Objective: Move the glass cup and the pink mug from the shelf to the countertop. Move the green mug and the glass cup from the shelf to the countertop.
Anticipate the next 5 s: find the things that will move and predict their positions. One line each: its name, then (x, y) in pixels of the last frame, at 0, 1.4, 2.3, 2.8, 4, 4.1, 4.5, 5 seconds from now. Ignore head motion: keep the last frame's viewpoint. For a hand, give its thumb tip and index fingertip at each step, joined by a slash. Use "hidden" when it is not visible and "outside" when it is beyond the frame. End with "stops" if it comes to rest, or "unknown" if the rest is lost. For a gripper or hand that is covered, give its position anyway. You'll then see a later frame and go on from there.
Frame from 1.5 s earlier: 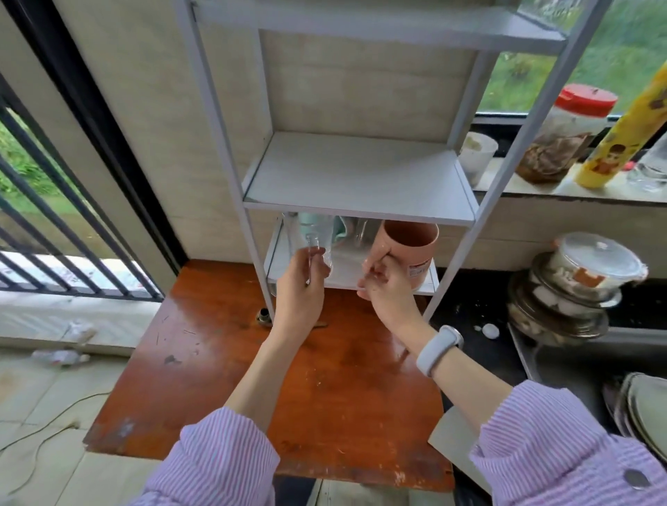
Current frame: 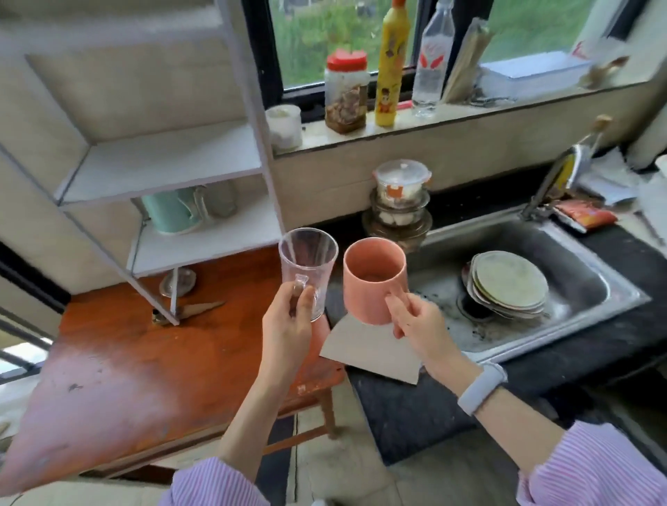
smooth clear glass cup: (307, 269) outside outside outside outside outside outside hidden
pink mug: (374, 279) outside outside outside outside outside outside hidden
left hand: (306, 288)/(312, 294) outside outside outside outside outside outside outside
right hand: (382, 293)/(394, 320) outside outside outside outside outside outside outside

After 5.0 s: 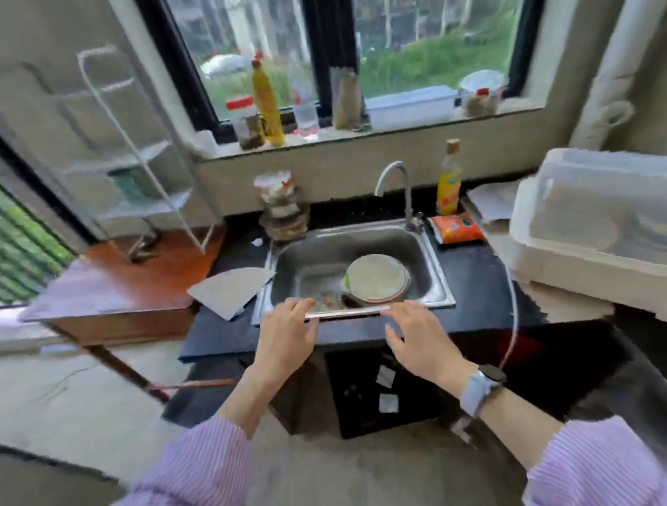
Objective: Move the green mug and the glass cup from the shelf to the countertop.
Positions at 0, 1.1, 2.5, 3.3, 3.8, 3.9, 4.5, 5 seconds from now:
green mug: (133, 185) (133, 185) (128, 195) (114, 218) (192, 243) (225, 250) (543, 397) outside
patterned glass cup: hidden (111, 177) (113, 184) (101, 204) (182, 240) (216, 253) (578, 489) outside
left hand: (322, 319)/(319, 301) (85, 237)/(86, 231) (127, 191)/(127, 196) (100, 221)/(94, 228) (171, 244)/(168, 255) (210, 254)/(204, 266) (519, 388)/(507, 393) outside
right hand: (393, 325)/(390, 309) (124, 230)/(122, 220) (130, 190)/(127, 197) (132, 224)/(123, 234) (211, 267)/(198, 279) (243, 283)/(234, 300) outside outside

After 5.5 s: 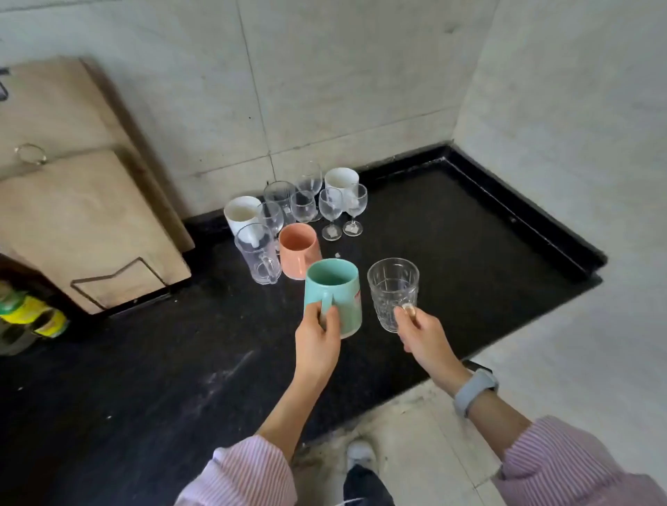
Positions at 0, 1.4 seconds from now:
green mug: (333, 295) (345, 236)
patterned glass cup: (394, 292) (382, 224)
left hand: (329, 308)/(331, 320) (356, 260)/(350, 254)
right hand: (394, 311)/(401, 334) (374, 246)/(379, 252)

